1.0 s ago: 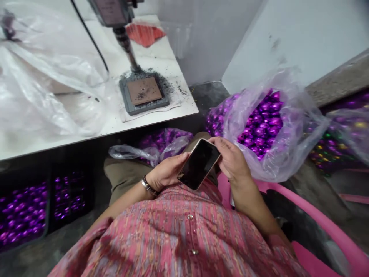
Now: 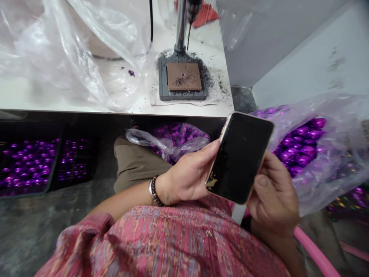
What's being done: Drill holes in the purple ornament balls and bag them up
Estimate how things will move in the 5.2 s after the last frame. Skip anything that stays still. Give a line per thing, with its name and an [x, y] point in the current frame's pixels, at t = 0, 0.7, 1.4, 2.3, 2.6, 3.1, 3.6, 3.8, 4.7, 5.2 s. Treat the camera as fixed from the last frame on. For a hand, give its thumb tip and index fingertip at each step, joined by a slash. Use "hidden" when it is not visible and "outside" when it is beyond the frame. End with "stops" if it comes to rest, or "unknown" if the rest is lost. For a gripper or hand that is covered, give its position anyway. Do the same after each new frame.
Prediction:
black smartphone: [239, 158] [233, 149] [230, 151] [235, 147] [230, 148] [225, 149] [225, 147] [226, 148] [223, 154] [200, 160]
left hand: [220, 142]/[240, 145] [218, 154]/[211, 171] [218, 182]/[222, 177] [205, 156]/[207, 160] [200, 145]/[193, 156] [180, 137]/[199, 145] [207, 158]/[203, 163] [213, 172]/[209, 168] [199, 150]/[195, 154] [189, 133]/[202, 143]
right hand: [253, 174]/[253, 150] [245, 166]/[234, 153] [242, 168]/[232, 154] [249, 161]/[238, 156] [243, 160]/[234, 158] [239, 161]/[230, 153] [235, 160]/[231, 151] [234, 162]/[230, 151] [234, 170]/[226, 156] [211, 177]/[210, 154]

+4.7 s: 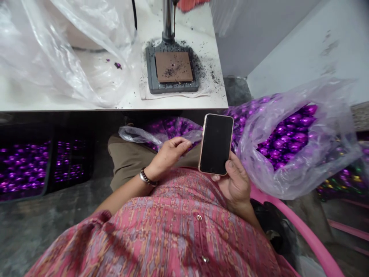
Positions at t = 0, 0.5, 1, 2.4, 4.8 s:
black smartphone: [216, 145] [195, 153] [196, 160] [195, 163] [305, 250]
left hand: [193, 142]/[189, 147] [183, 126]/[196, 136] [186, 124]/[199, 140] [191, 130]/[197, 140] [225, 154]/[231, 156]
right hand: [227, 160]/[220, 147] [205, 168]/[204, 146] [205, 172]/[205, 150] [205, 171]/[206, 153] [298, 246]/[292, 249]

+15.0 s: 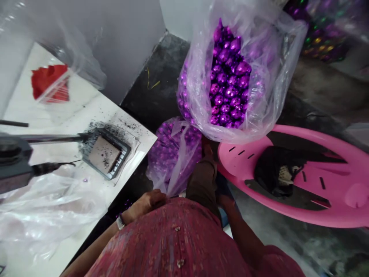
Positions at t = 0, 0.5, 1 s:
smaller clear bag of purple balls: [175, 154] [168, 162] [166, 170]

